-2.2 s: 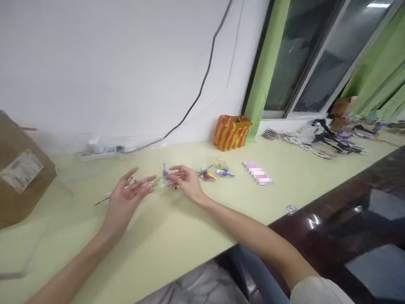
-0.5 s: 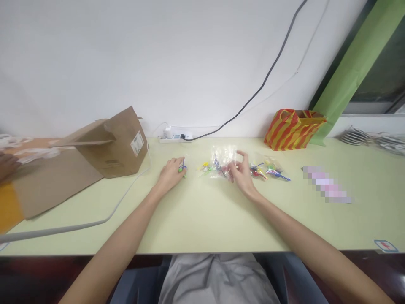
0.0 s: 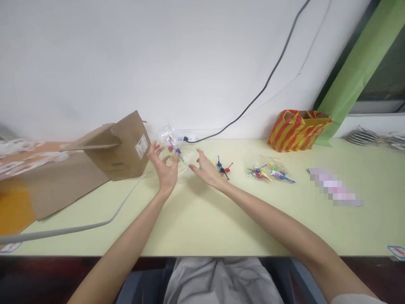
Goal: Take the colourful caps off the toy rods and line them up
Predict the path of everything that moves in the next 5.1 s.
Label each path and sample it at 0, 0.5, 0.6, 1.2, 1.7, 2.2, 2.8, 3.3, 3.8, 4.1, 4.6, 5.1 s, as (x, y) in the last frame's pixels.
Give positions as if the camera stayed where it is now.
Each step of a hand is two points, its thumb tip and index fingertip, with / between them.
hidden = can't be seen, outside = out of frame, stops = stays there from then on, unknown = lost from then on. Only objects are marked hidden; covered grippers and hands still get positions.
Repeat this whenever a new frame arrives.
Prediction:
empty clear plastic bag: (182, 166) (169, 167) stops
clear bag of colourful toy rods: (171, 149) (208, 153) (232, 143) (284, 152) (281, 164) (276, 166) stops
red toy rod: (227, 168) (227, 168) (227, 168) (227, 168) (227, 168) (227, 168) (225, 165) (223, 166) (228, 163) (219, 177) (216, 186) (220, 185)
red round cap: (227, 171) (227, 171) (227, 171) (227, 171) (227, 171) (227, 171) (228, 165) (225, 169) (222, 173) (219, 175) (216, 181) (213, 180)
left hand: (178, 153)/(157, 141) (207, 165)/(193, 143) (209, 169)/(201, 147) (198, 168)/(193, 152) (198, 166)/(194, 149) (209, 179)/(216, 168) (198, 176)/(192, 164) (196, 169)/(199, 160) (208, 175)/(214, 164) (216, 179)/(217, 170) (219, 184)/(217, 187) (217, 183)/(214, 182)
right hand: (192, 165)/(195, 150) (209, 162)/(211, 156) (230, 153)/(233, 150) (286, 160)/(287, 159) (288, 169)/(288, 172) (251, 165)/(243, 162) (230, 165)/(228, 168) (234, 163)/(228, 166) (241, 162)/(231, 162) (217, 173)/(220, 172) (215, 180)/(218, 180) (216, 179)/(216, 180)

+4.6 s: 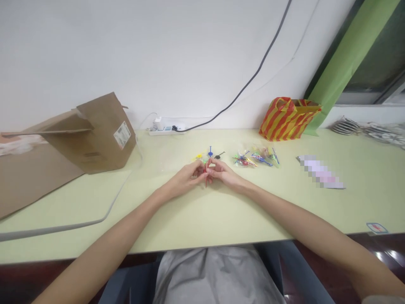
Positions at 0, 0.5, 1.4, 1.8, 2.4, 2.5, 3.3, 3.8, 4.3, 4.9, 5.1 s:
red toy rod: (206, 176) (210, 174) (209, 168) (209, 169) (205, 171) (204, 171) (209, 165) (217, 157) (187, 166) (185, 161) (182, 160)
red round cap: (206, 171) (203, 170) (203, 174) (198, 181) (195, 187) (196, 187) (204, 184) stops
left hand: (210, 173)/(208, 177) (207, 173)/(204, 172) (205, 175)/(207, 169) (201, 181)/(201, 182) (199, 186)/(197, 187) (200, 186)/(197, 187) (198, 166)/(198, 156) (191, 163)/(189, 149) (178, 163)/(183, 151) (180, 162)/(182, 162) (180, 164)/(183, 160)
right hand: (205, 169)/(209, 170) (206, 168)/(206, 170) (216, 169)/(214, 172) (213, 169)/(212, 172) (211, 170)/(208, 173) (213, 169)/(207, 170) (217, 161)/(214, 165) (222, 156)/(219, 159) (199, 160)/(192, 165) (190, 159)/(189, 160) (189, 155)/(188, 158)

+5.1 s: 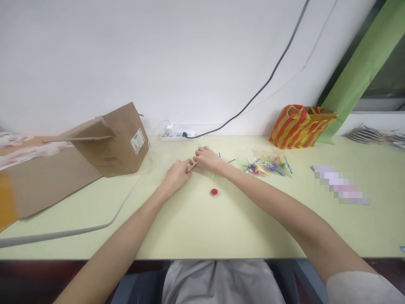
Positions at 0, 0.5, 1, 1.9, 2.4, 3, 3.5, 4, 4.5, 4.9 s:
left hand: (190, 171)/(193, 167) (189, 174)/(196, 170) (193, 172)/(197, 168) (194, 169)/(198, 170) (191, 170)/(191, 173) (192, 171)/(196, 173) (194, 169)/(201, 165) (184, 164)/(183, 156) (189, 170)/(200, 163) (191, 170)/(199, 165)
right hand: (199, 162)/(198, 164) (228, 167)/(219, 160) (232, 165)/(223, 160) (233, 162)/(225, 164) (232, 161)/(226, 162) (227, 164)/(223, 165) (226, 165)/(222, 166) (226, 165)/(223, 166) (225, 165)/(224, 167) (226, 167)/(224, 169)

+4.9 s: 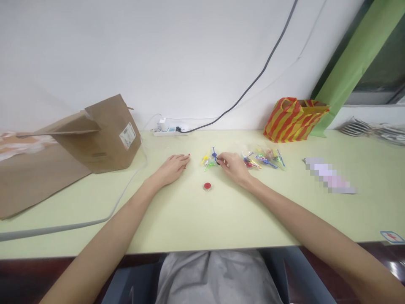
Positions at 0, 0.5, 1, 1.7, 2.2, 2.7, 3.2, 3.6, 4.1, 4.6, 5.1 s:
black toy rod: (219, 160) (219, 157) (209, 168) (202, 157) (197, 160) (193, 161) stops
black round cap: (221, 161) (221, 160) (204, 167) (183, 158) (173, 154) (173, 154) (179, 155) (201, 168) (213, 168) (216, 184) (215, 185)
left hand: (184, 165)/(192, 160) (178, 160)/(181, 150) (211, 171)/(208, 171) (191, 157)/(189, 158) (180, 154)/(178, 154) (181, 154)/(179, 154) (187, 158)/(184, 157) (213, 175)/(205, 173) (211, 181)/(209, 170) (212, 190)/(212, 187) (211, 188)/(208, 187)
right hand: (219, 160)/(217, 163) (219, 160)/(219, 162) (207, 165)/(211, 168) (200, 154)/(202, 157) (198, 158)/(195, 156) (197, 158)/(196, 158) (199, 155)/(194, 155) (207, 170)/(204, 171) (214, 169)/(211, 173) (220, 185)/(219, 187) (218, 185)/(221, 184)

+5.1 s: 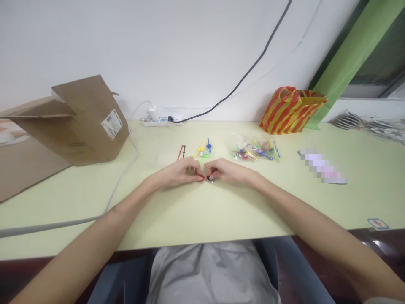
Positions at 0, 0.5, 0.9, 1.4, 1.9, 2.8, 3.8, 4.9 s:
left hand: (204, 182)/(202, 181) (204, 181)/(201, 181) (205, 182)/(201, 182) (204, 181)/(202, 180) (205, 182)/(204, 179) (205, 181)/(203, 181) (204, 181)/(203, 178) (204, 171)/(201, 178)
right hand: (212, 178)/(215, 178) (213, 178)/(211, 179) (213, 177)/(210, 180) (211, 178)/(209, 181) (214, 178)/(213, 180) (215, 177)/(212, 179) (215, 178)/(211, 180) (208, 162)/(211, 170)

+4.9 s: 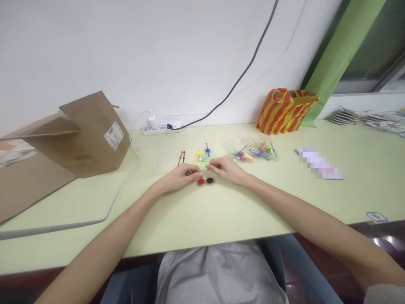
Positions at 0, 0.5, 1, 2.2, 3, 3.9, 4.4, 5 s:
blue toy rod: (208, 149) (212, 151) (209, 156) (208, 170) (206, 167) (187, 151) (189, 158) (190, 162)
blue round cap: (208, 150) (212, 151) (209, 156) (203, 167) (202, 165) (168, 148) stops
left hand: (204, 175)/(201, 183) (203, 174)/(200, 183) (203, 169)/(200, 155) (207, 171)/(204, 173) (211, 168)/(208, 166) (176, 145)/(172, 145) (178, 146)/(173, 146) (175, 144)/(171, 145)
right hand: (207, 166)/(211, 174) (214, 152)/(211, 153) (207, 156)/(211, 156) (203, 167)/(209, 168) (205, 166)/(209, 165) (185, 145)/(187, 150) (186, 154)/(188, 151) (191, 160)/(189, 160)

